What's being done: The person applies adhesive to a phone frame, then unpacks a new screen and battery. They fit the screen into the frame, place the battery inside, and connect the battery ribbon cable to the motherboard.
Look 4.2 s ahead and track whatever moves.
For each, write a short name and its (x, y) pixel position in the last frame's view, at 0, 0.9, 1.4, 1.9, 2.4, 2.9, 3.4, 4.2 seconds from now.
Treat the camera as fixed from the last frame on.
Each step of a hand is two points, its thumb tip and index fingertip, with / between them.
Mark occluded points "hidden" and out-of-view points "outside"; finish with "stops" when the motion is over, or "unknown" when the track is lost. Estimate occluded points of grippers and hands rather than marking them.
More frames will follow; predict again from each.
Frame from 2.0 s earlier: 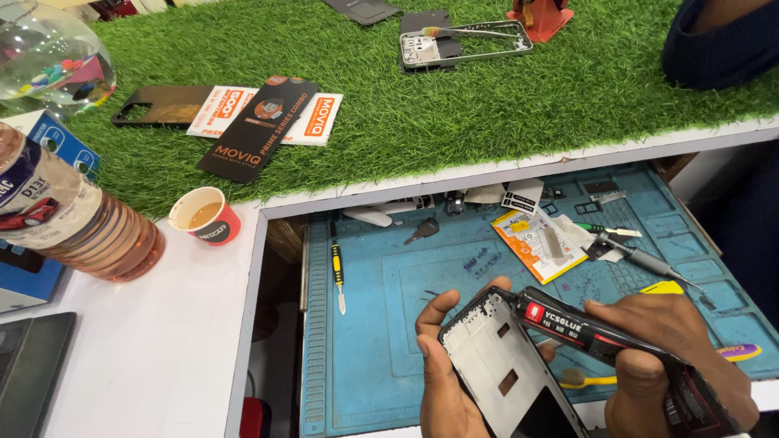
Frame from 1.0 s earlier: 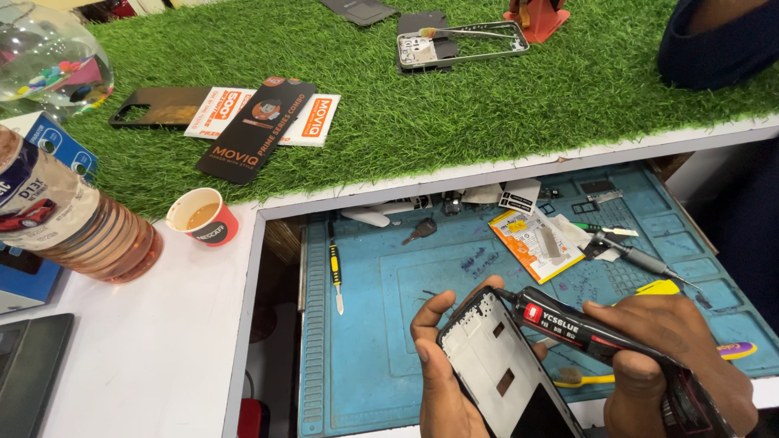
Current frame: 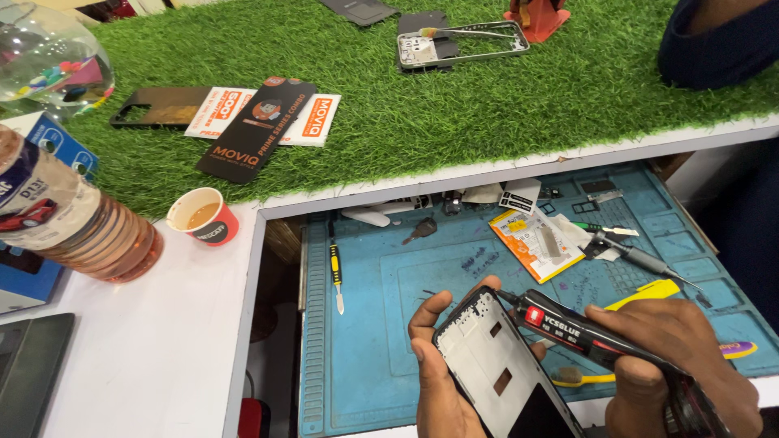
black and silver phone frame: (504, 380) (433, 363) (438, 358) (441, 341) (440, 360) (509, 369) (510, 319) (479, 322)
black glue tube: (612, 349) (737, 287) (744, 212) (694, 100) (552, 99) (560, 94) stops
left hand: (414, 337)/(441, 297) (328, 329)/(379, 284) (359, 330)/(403, 288) (370, 327)/(412, 288) (368, 329)/(414, 294) (469, 322)/(508, 303) (474, 357)/(448, 296) (443, 330)/(430, 285)
right hand: (614, 349)/(591, 311) outside/(777, 263) (774, 230)/(726, 205) (659, 125)/(683, 86) (564, 126)/(536, 91) (552, 361)/(451, 322) (598, 357)/(566, 220) (565, 256)/(558, 187)

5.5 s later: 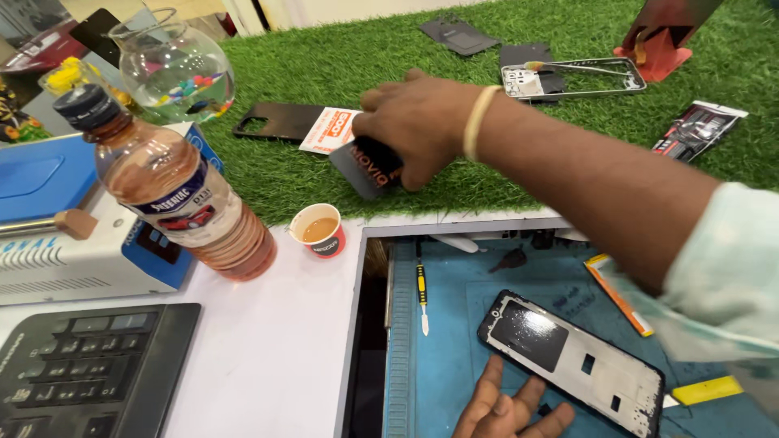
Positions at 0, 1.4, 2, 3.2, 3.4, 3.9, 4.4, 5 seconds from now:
black and silver phone frame: (572, 363) (600, 355) stops
MOVIQ replacement screen with ribbon cable: (375, 158) (581, 374) (636, 387) (639, 414) (637, 414) (636, 408) (617, 419) (625, 412)
left hand: (503, 392)/(498, 361) (491, 367)/(502, 281) (573, 387)/(571, 299) outside/(631, 336) outside/(630, 345) outside/(603, 328) (583, 337)/(638, 358) outside/(574, 325)
right hand: (415, 180)/(369, 135) outside/(688, 385) (632, 433)/(643, 398) (674, 368)/(685, 369) (665, 362)/(681, 369) (649, 364)/(673, 347) (665, 368)/(684, 334) (666, 375)/(687, 349)

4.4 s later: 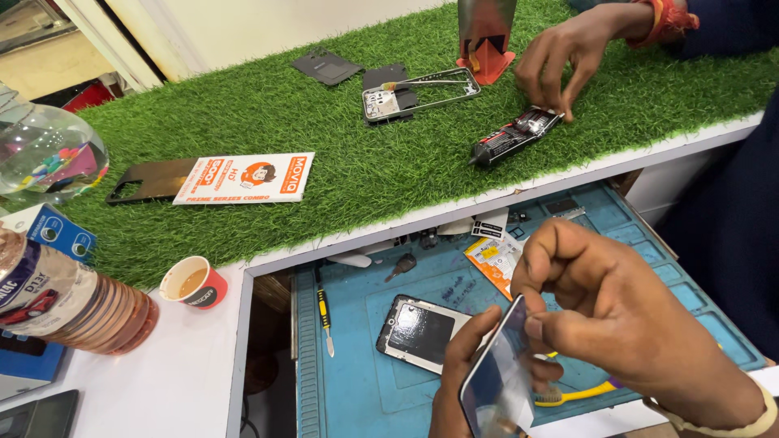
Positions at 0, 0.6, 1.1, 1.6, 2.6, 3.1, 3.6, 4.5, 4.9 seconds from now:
MOVIQ replacement screen with ribbon cable: (499, 380) (492, 372) (473, 366) (438, 334) (388, 323) (409, 325) (418, 335) (441, 295) (426, 298)
clear plastic film: hidden (508, 354) (479, 357) (462, 354) hidden hidden hidden hidden hidden
left hand: (485, 313)/(531, 319) (569, 422)/(469, 305) (395, 402)/(446, 294) (348, 344)/(407, 250) (295, 332)/(362, 251) (335, 320)/(399, 256) (344, 318)/(415, 262) (493, 371)/(496, 333) (487, 369)/(489, 334)
right hand: (527, 325)/(537, 291) (530, 330)/(538, 304) (518, 346)/(509, 342) (516, 367)/(514, 356) (680, 430)/(656, 392) (591, 437)/(569, 393) outside/(505, 416) (529, 354)/(510, 291) outside/(536, 392)

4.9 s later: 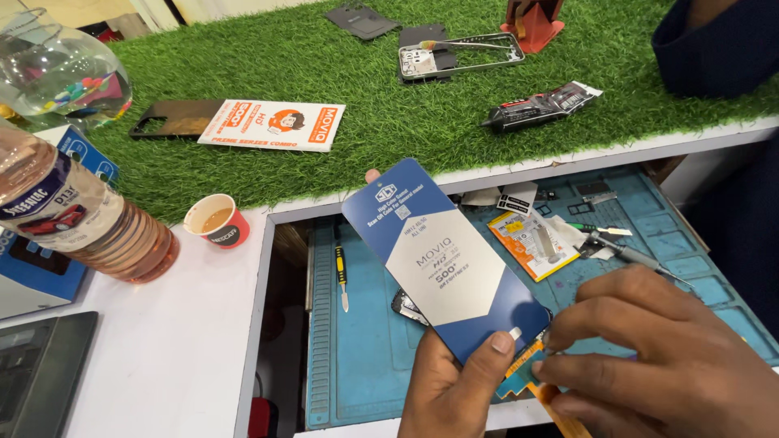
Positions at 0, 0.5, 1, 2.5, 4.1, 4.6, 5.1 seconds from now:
MOVIQ replacement screen with ribbon cable: (446, 265) (446, 267) (438, 255) (433, 271) hidden (369, 365) (448, 329)
left hand: (500, 341)/(502, 309) (504, 334)/(502, 304) (499, 335)/(501, 303) (560, 413)/(529, 303) unknown
right hand: (559, 414)/(551, 366) (548, 391)/(543, 356) (545, 376)/(545, 350) (567, 400)/(543, 360) (509, 294)/(501, 259) (415, 346)/(374, 323) (505, 286)/(476, 271)

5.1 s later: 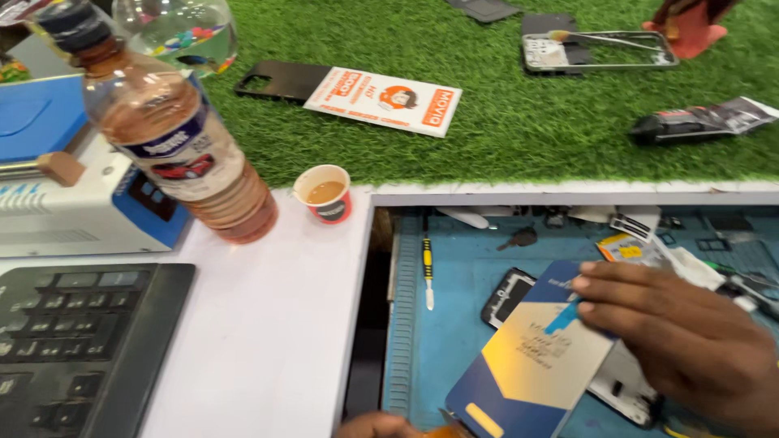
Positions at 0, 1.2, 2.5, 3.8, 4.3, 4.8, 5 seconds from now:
MOVIQ replacement screen with ribbon cable: (536, 355) hidden outside outside outside outside outside
right hand: (612, 322)/(584, 299) (771, 435)/outside outside outside outside outside outside

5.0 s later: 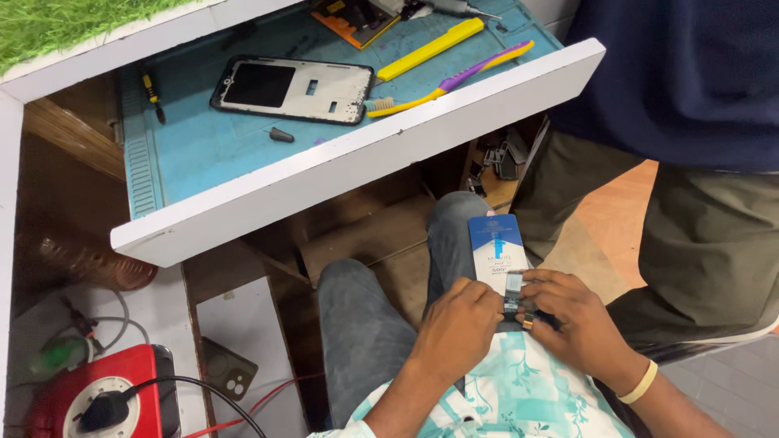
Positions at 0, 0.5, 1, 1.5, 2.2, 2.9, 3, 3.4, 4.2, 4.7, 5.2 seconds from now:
black and silver phone frame: (292, 90) (292, 90) (292, 90) (292, 90) (292, 90) (292, 90) (292, 90) (292, 90) (292, 90) (292, 90) (339, 176)
MOVIQ replacement screen with ribbon cable: (500, 268) (499, 267) (499, 266) (501, 266) (505, 264) (549, 307) (570, 313) (596, 211) (461, 83) (482, 99) (567, 41)
white drawer lined with blue mat: (348, 112) (348, 112) (348, 112) (348, 112) (348, 112) (348, 112) (348, 112) (348, 112) (391, 154) (386, 163) (404, 153)
left hand: (498, 316)/(496, 313) (498, 317)/(495, 315) (498, 312)/(495, 314) (500, 314)/(494, 312) (501, 314)/(472, 262) (528, 360)/(515, 301) (543, 375)/(530, 308) (531, 300)/(520, 203) (361, 265)/(338, 242) (312, 267)/(264, 175) (308, 244)/(291, 126)
right hand: (528, 324)/(527, 312) (526, 322)/(528, 309) (529, 321)/(529, 306) (531, 320)/(529, 306) (524, 315)/(542, 252) (596, 344)/(574, 321) (623, 350)/(586, 326) (665, 213)/(579, 179) (488, 165)/(482, 45) (506, 186)/(523, 3) (581, 79)/(537, 32)

